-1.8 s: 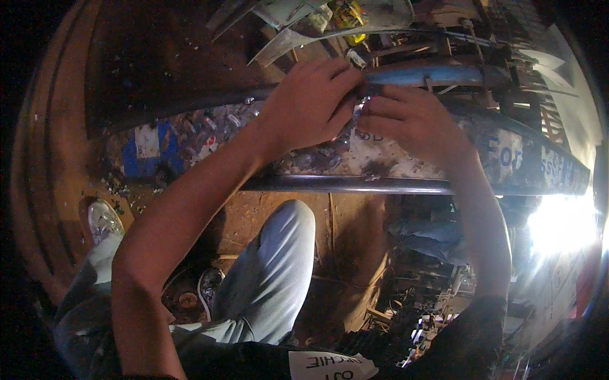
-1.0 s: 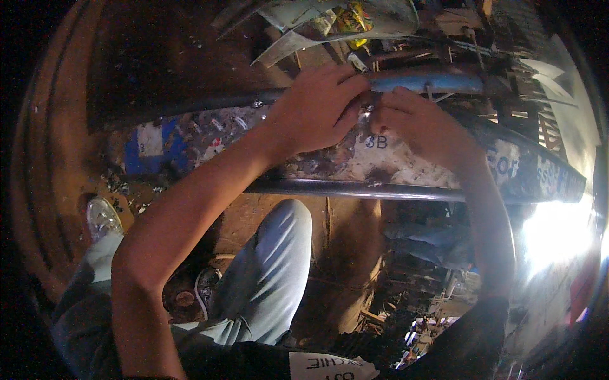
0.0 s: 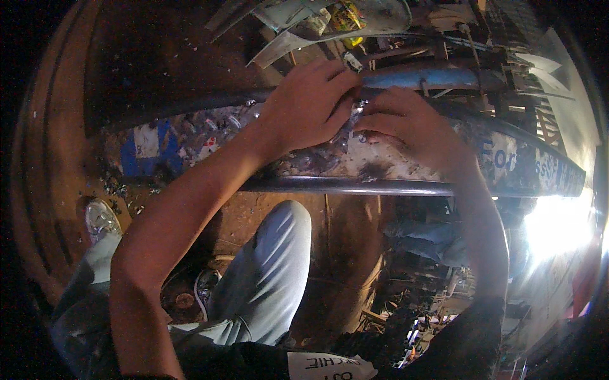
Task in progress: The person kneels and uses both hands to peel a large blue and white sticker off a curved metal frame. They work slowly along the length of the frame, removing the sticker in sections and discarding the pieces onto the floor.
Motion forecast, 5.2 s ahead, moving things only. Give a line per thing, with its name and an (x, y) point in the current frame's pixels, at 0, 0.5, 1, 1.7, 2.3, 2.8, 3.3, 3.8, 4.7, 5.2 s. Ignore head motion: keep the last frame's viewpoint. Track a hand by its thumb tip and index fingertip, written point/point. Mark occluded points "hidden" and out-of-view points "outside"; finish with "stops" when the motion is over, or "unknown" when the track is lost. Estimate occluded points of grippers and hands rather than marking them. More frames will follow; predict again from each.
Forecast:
blue and white sticker: (371, 152) (367, 153) (369, 152) (366, 152) (364, 150) (369, 146) (355, 151) (359, 149) (354, 150) (349, 151)
right hand: (376, 140)/(365, 129) (372, 140)/(357, 123) (383, 142)/(364, 125) (376, 142)/(361, 118) (381, 146)/(368, 134) (384, 150)/(376, 134) (367, 151)/(353, 130) (371, 146)/(367, 124) (363, 151)/(360, 133) (364, 160)/(354, 132)

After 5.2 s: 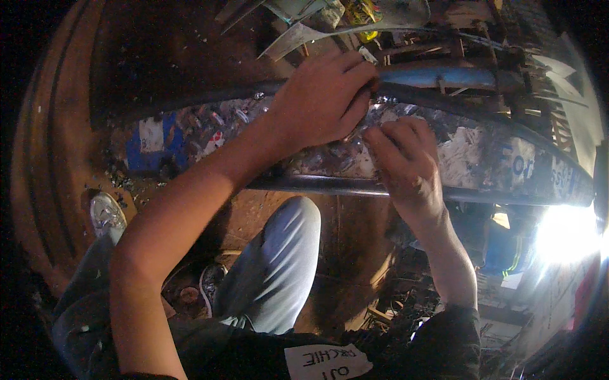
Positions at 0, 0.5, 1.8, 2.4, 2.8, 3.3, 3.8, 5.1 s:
right hand: (379, 160)/(370, 130) (386, 154)/(378, 133) (377, 163)/(374, 136) (378, 150)/(375, 133) (380, 146)/(377, 131) (378, 148)/(372, 135) stops

